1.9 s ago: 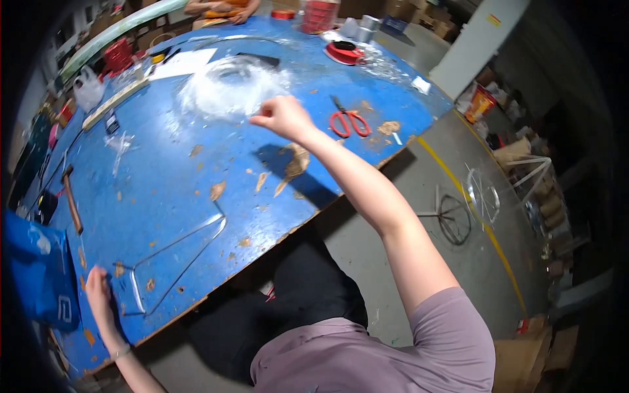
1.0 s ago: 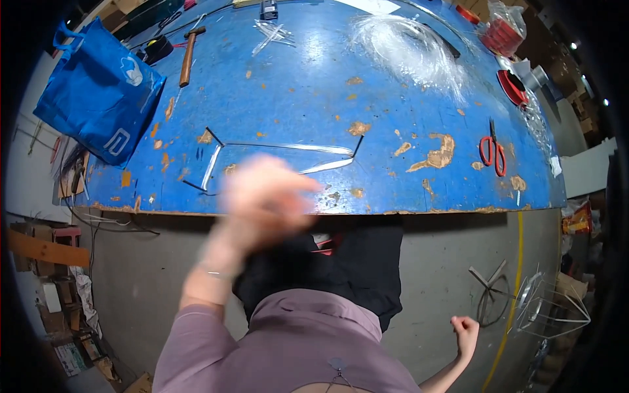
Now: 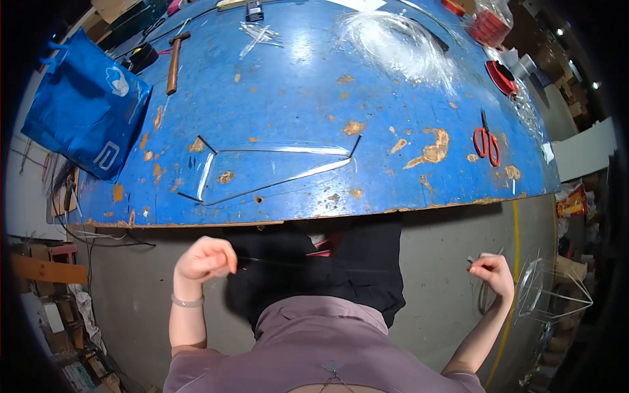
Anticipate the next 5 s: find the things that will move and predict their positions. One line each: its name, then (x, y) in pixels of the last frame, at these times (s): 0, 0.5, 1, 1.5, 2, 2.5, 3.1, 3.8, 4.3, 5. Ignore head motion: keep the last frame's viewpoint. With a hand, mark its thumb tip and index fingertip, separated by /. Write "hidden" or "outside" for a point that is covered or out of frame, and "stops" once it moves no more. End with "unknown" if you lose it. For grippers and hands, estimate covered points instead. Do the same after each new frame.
clear plastic line: (349, 268) (288, 193) (329, 129) (421, 242) (437, 332) (317, 222) (333, 148) (431, 266) (381, 291) (305, 114)
left hand: (221, 258)/(230, 272) (150, 170)/(162, 178) (204, 146)/(205, 140) (381, 219)/(386, 213) (411, 324)/(406, 333) (153, 208)/(163, 222) (209, 153)/(212, 140) (458, 316)/(466, 301) (295, 271)/(298, 282) (185, 127)/(189, 124)
right hand: (469, 272)/(472, 271) (458, 205)/(461, 205) (458, 126)/(469, 137) (463, 304)/(463, 310) (454, 335)/(457, 335) (467, 223)/(470, 223) (459, 155)/(466, 165) (457, 326)/(455, 327) (468, 323)/(469, 322) (442, 112)/(445, 121)

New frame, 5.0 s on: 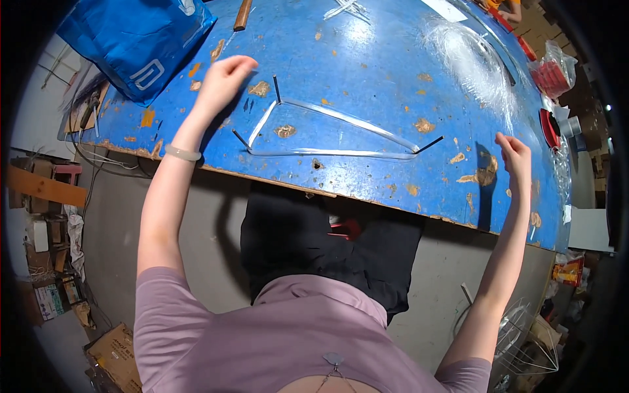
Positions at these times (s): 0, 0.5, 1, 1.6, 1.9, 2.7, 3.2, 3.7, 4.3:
clear plastic line: (383, 93) (450, 218) (432, 361) (358, 159) (389, 120) (449, 357) (365, 267) (354, 116) (381, 129)
left hand: (249, 64)/(253, 63) (335, 109)/(340, 97) (424, 358)/(414, 356) (182, 76)/(189, 90) (278, 73)/(277, 69) (441, 362)/(441, 350) (257, 225)/(252, 237) (203, 74)/(219, 86) (263, 99)/(269, 89)
right hand: (500, 140)/(498, 149) (481, 286)/(479, 289) (439, 360)/(439, 360) (512, 207)/(507, 203) (494, 150)/(494, 156) (442, 356)/(440, 357) (470, 305)/(473, 301) (491, 176)/(487, 177) (488, 166)/(496, 179)

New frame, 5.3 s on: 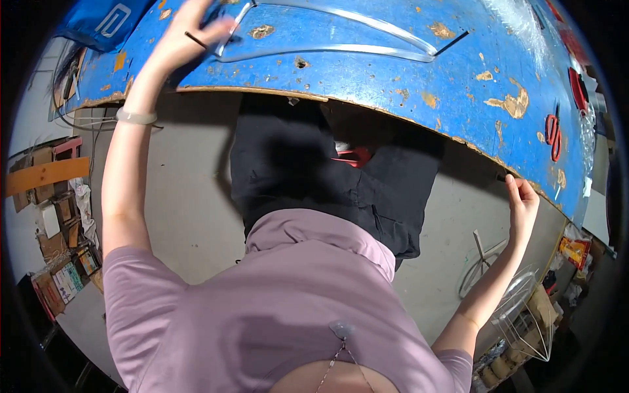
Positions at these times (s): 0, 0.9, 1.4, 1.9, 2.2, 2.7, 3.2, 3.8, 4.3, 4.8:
clear plastic line: (477, 123) (391, 231) (341, 27) (480, 102) (462, 222) (419, 262) (346, 25) (480, 125) (458, 310) (348, 143)
left hand: (225, 11)/outside (313, 179)/(300, 201) (149, 7)/(157, 20) outside (476, 205)/(465, 184) (370, 234)/(348, 248) (145, 8)/(150, 17) outside (446, 320)/(456, 302) (152, 94)/(169, 107)
right hand: (509, 179)/(508, 190) (469, 308)/(470, 304) (540, 85)/(531, 85) (512, 143)/(514, 160) (471, 266)/(468, 270) (459, 315)/(460, 316) (551, 101)/(540, 101) (503, 183)/(502, 201) (456, 309)/(454, 309) (508, 237)/(505, 231)

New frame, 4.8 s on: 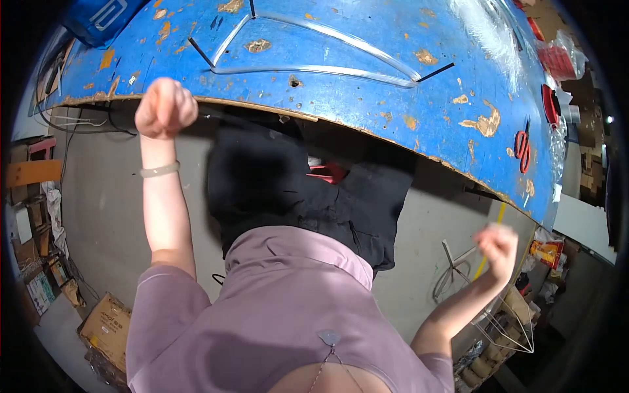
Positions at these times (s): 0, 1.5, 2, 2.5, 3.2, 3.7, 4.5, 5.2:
clear plastic line: (339, 162) (396, 266) (337, 175) (352, 31) (447, 184) (403, 295) (374, 39) (440, 175)
left hand: (144, 98)/(159, 114) (359, 247)/(339, 257) (192, 137)/(193, 157) outside (465, 263)/(462, 254) (371, 274)/(349, 281) outside outside
right hand: (480, 243)/(477, 238) (450, 323)/(447, 323) (459, 229)/(459, 229) (489, 48)/(480, 49) (459, 273)/(454, 277) (438, 323)/(438, 322) (522, 64)/(513, 59) (463, 253)/(459, 260)

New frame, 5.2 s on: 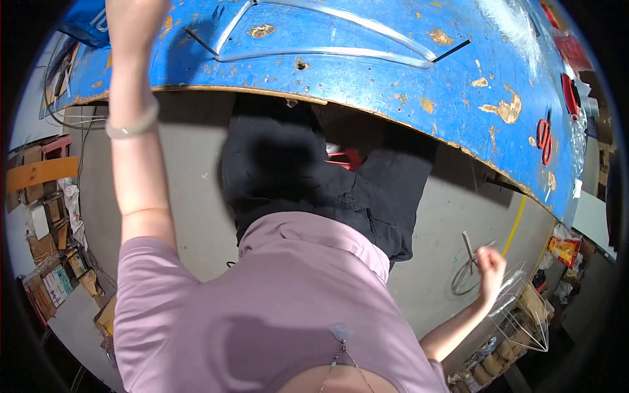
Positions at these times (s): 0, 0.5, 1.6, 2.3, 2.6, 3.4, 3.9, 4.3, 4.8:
clear plastic line: (462, 167) (424, 327) (394, 34) (463, 183) (428, 292) (398, 15) (481, 124) (478, 134) (455, 172)
left hand: outside (407, 332)/(407, 318) outside (457, 321)/(464, 306) (401, 262)/(391, 269) outside (239, 42)/outside (235, 29)/outside (470, 274)/(482, 251)
right hand: (482, 251)/(478, 257) (438, 327)/(438, 326) (511, 100)/(516, 120) (452, 318)/(447, 322) (451, 320)/(451, 320) (528, 53)/(525, 59) (509, 172)/(511, 192) (503, 195)/(499, 209) (453, 298)/(449, 302)

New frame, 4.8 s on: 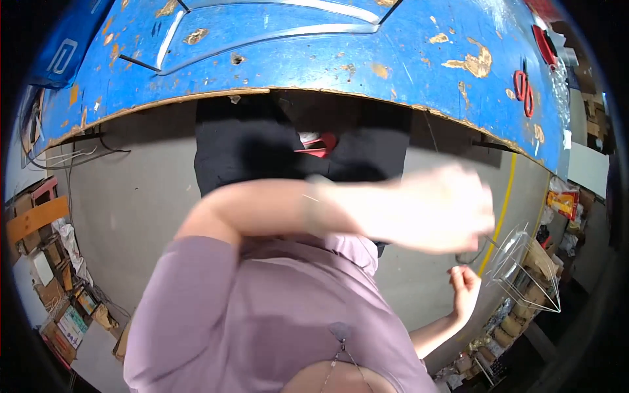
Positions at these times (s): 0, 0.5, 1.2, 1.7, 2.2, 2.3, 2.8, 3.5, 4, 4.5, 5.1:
clear plastic line: (432, 138) (371, 228) (289, 109) outside (448, 106) (447, 119) (430, 147) (311, 189) (305, 2) (459, 87) (437, 302)
left hand: (462, 245)/(471, 218) (309, 207)/(298, 225) (99, 114)/(119, 131) (137, 0)/outside (112, 26)/(121, 20) (89, 33)/(98, 21) (443, 298)/(453, 279) (120, 136)/(132, 158) (108, 4)/(118, 3) outside (421, 319)/(419, 303)
right hand: (453, 269)/(450, 273) (460, 277)/(459, 273) (492, 175)/(490, 170) (468, 9)/(471, 20) (480, 169)/(478, 177) (469, 194)/(466, 199) (443, 282)/(441, 284) (482, 253)/(484, 250) (532, 44)/(522, 39) (506, 146)/(505, 157) (434, 301)/(432, 301)

